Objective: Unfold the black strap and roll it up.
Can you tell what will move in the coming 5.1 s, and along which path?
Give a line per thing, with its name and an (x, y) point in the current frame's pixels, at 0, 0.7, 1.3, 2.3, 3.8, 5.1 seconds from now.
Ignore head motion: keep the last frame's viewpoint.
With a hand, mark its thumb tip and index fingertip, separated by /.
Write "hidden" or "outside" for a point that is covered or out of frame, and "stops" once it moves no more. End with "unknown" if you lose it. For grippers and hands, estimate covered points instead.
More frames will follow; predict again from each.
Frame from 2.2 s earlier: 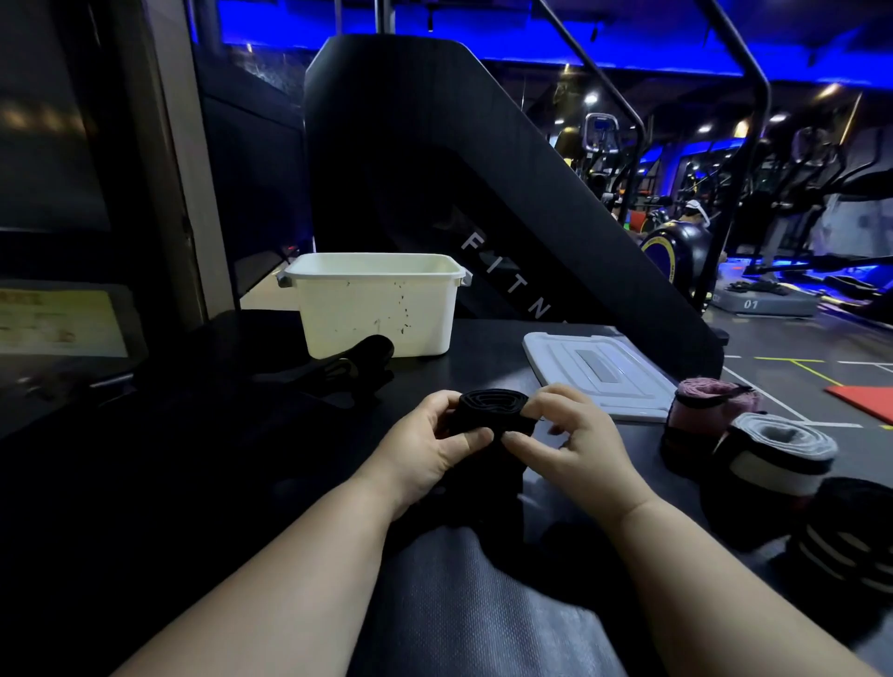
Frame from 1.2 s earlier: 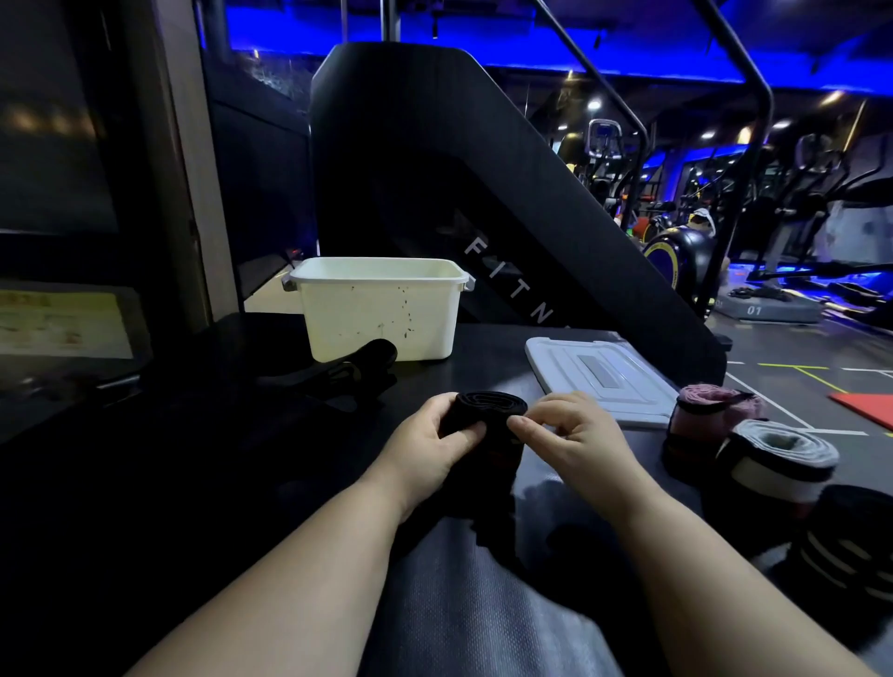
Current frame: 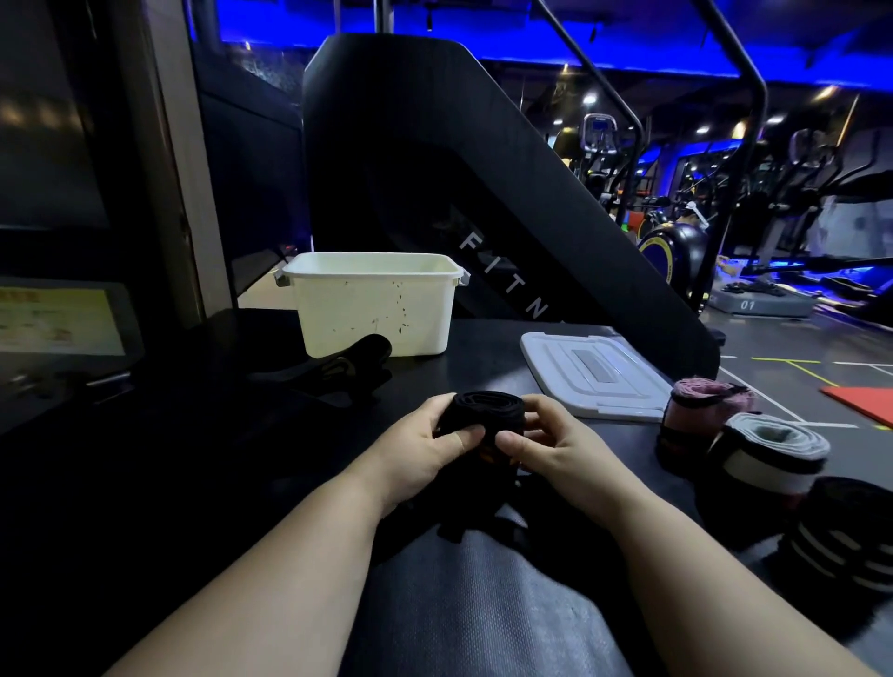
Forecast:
rolled black wrap with orange marking: (486, 426) (487, 426) (486, 427) (496, 432) (499, 448) (504, 445)
left hand: (481, 428)/(483, 401) (475, 434)/(483, 402) (476, 405)/(467, 420) (468, 411)/(442, 387) (456, 397)/(455, 404) (455, 393)/(452, 385)
right hand: (494, 437)/(495, 409) (499, 428)/(487, 410) (498, 421)/(487, 420) (500, 457)/(523, 387) (510, 487)/(492, 398) (497, 467)/(492, 400)

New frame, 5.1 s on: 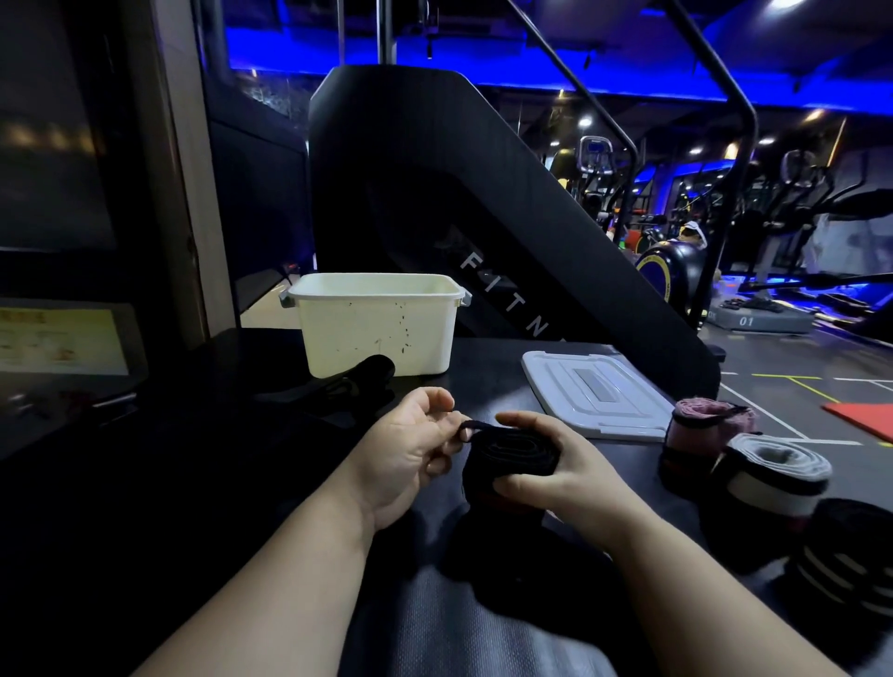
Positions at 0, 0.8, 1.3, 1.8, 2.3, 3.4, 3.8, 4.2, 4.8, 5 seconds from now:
left hand: (459, 415)/(456, 407) (479, 432)/(466, 460) (476, 451)/(467, 450) (483, 452)/(468, 447) (484, 459)/(477, 449) (485, 490)/(473, 458) (493, 465)/(464, 458) (491, 471)/(476, 454) (486, 455)/(475, 455) (500, 465)/(485, 453)
right hand: (501, 490)/(496, 421) (498, 487)/(493, 433) (533, 484)/(499, 436) (532, 510)/(498, 445) (528, 517)/(480, 455) (499, 511)/(493, 455) (487, 491)/(501, 441) (506, 492)/(503, 443) (501, 468)/(496, 432) (503, 465)/(505, 432)

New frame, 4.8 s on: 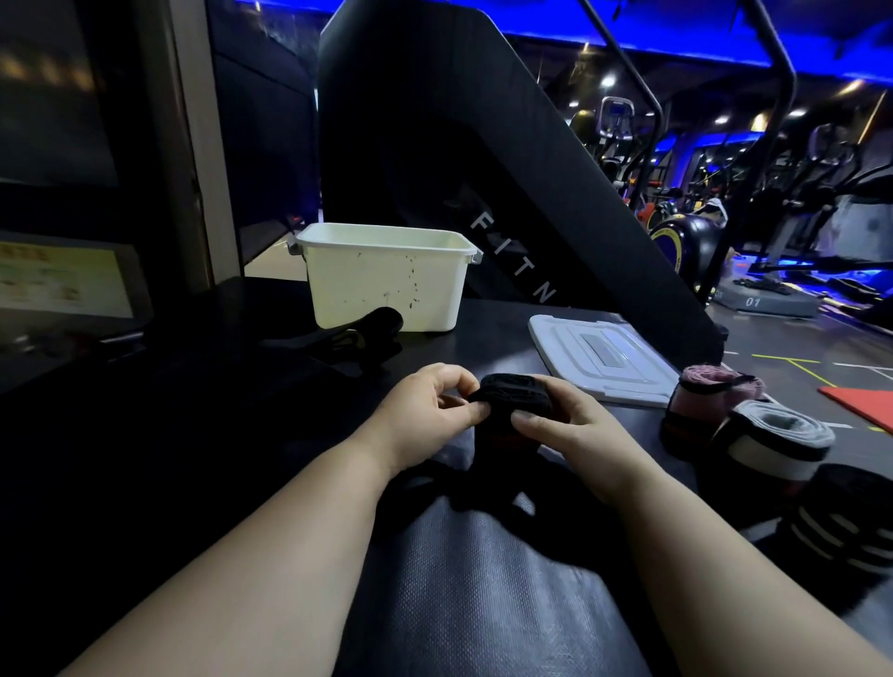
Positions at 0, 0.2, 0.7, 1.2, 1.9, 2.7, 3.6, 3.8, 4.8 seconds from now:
left hand: (493, 407)/(482, 407) (508, 415)/(493, 404) (504, 400)/(479, 398) (502, 425)/(473, 415) (483, 407)/(476, 398) (483, 407)/(482, 396) (512, 424)/(505, 412) (500, 414)/(493, 412) (489, 447)/(498, 388)
right hand: (508, 420)/(504, 386) (509, 417)/(513, 386) (505, 410)/(520, 392) (505, 403)/(526, 393) (516, 426)/(524, 397) (515, 433)/(509, 384) (517, 409)/(522, 378) (511, 411)/(514, 376) (514, 442)/(514, 394)

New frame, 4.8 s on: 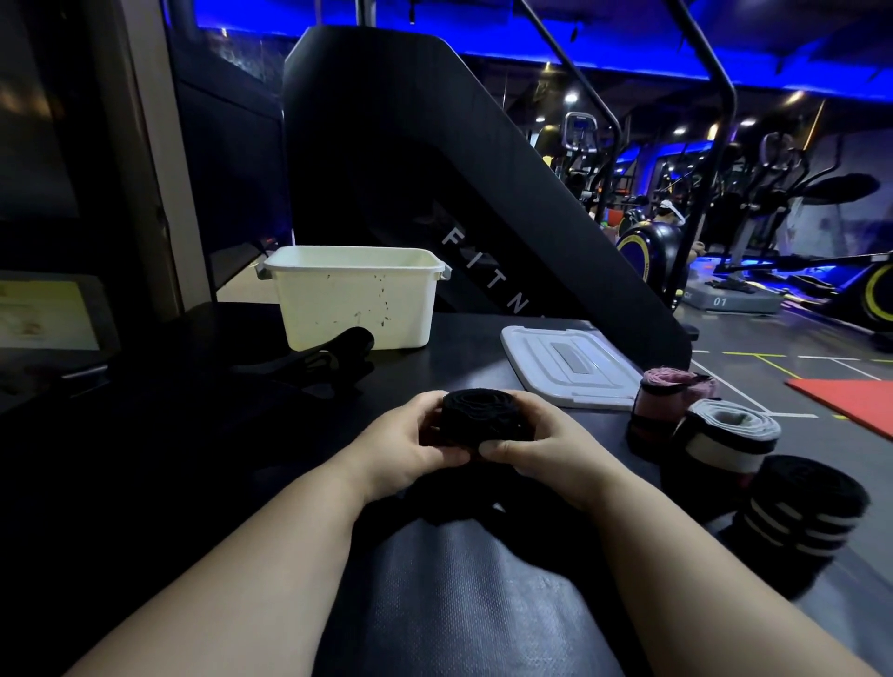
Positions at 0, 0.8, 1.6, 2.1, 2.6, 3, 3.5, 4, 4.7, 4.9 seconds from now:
rolled black wrap with orange marking: (480, 423) (545, 411) (595, 392) stops
long black strap: (329, 357) (329, 357) (329, 357) (329, 357) (329, 357) (318, 371) (372, 418) (370, 425) (391, 402) (398, 403)
left hand: (460, 460)/(465, 401) (533, 427)/(527, 394) (579, 399)/(577, 377) (483, 406)/(475, 401) (294, 388)/(273, 347) (288, 397)/(281, 385) (346, 420)/(349, 387) (329, 431)/(340, 427) (305, 421)/(331, 404) (353, 452)/(366, 449)
right hand: (483, 453)/(481, 406) (555, 434)/(558, 390) (600, 411)/(598, 384) (556, 437)/(554, 421) (390, 434)/(388, 425) (324, 403)/(333, 377) (375, 394)/(398, 395) (353, 427)/(377, 393) (442, 375)/(454, 365) (446, 375)/(448, 371)

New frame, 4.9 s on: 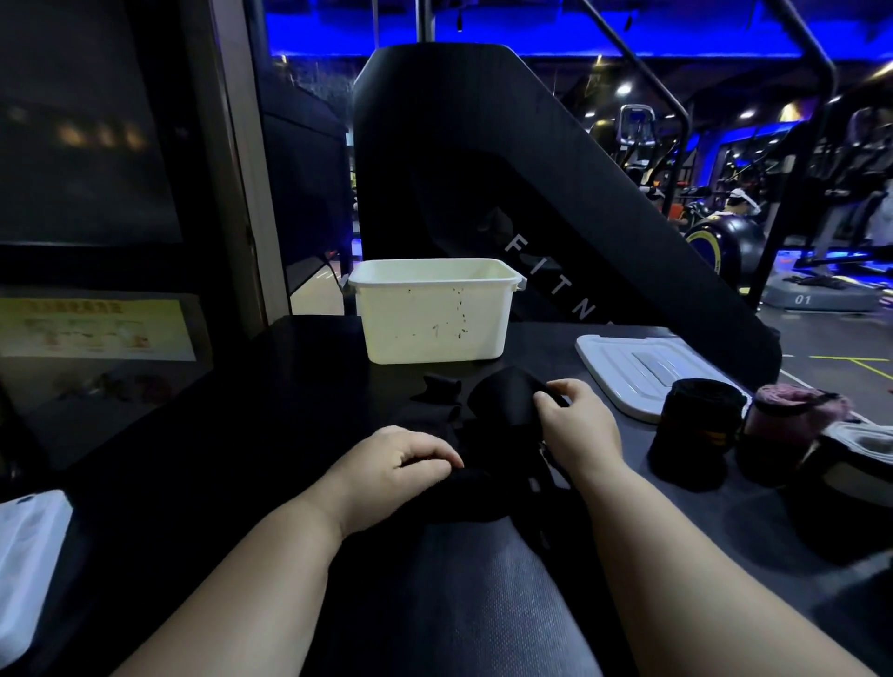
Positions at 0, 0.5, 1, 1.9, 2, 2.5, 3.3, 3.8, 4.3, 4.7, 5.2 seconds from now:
long black strap: (488, 419) (479, 417) (486, 419) (492, 413) (491, 410) (488, 407) (475, 443) (481, 443) (467, 469) (475, 484) (484, 507)
left hand: (459, 472)/(468, 468) (390, 424)/(375, 407) (439, 445)/(434, 429) (441, 449)/(443, 421) (439, 447)/(441, 423) (409, 406)/(401, 441) (405, 422)/(411, 417) (442, 440)/(423, 446) (390, 452)/(417, 417) (461, 456)/(444, 463) (440, 486)/(439, 456)
right hand: (539, 391)/(540, 387) (553, 402)/(551, 391) (563, 391)/(557, 376) (531, 360)/(540, 406) (521, 370)/(520, 382) (530, 366)/(539, 403) (525, 388)/(537, 417) (520, 400)/(529, 424) (507, 430)/(529, 450) (494, 440)/(521, 452) (521, 505)/(522, 480)

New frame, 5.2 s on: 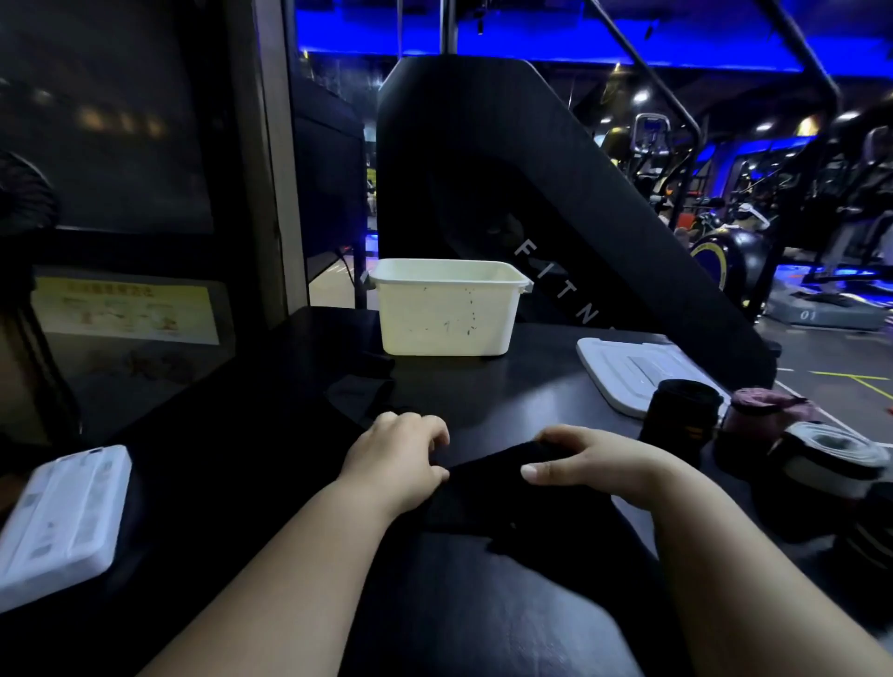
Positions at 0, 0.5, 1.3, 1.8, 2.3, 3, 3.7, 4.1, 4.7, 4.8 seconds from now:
long black strap: (486, 483) (539, 532) (633, 598) (700, 621) (722, 627) (703, 639) (639, 589) (647, 604) stops
left hand: (449, 460)/(448, 435) (520, 522)/(510, 493) (594, 592)/(579, 530) (670, 609)/(668, 541) (680, 624)/(661, 553) outside/(642, 595) (564, 529)/(529, 532) (589, 539)/(561, 501) (607, 577)/(556, 556) (607, 577)/(552, 554)
right hand: (518, 474)/(520, 458) (556, 510)/(559, 506) (684, 615)/(680, 538) (720, 616)/(717, 562) (778, 601)/(767, 560) (762, 578)/(773, 597) (749, 552)/(817, 616) (776, 583)/(817, 621) (734, 566)/(761, 533) (712, 573)/(727, 537)

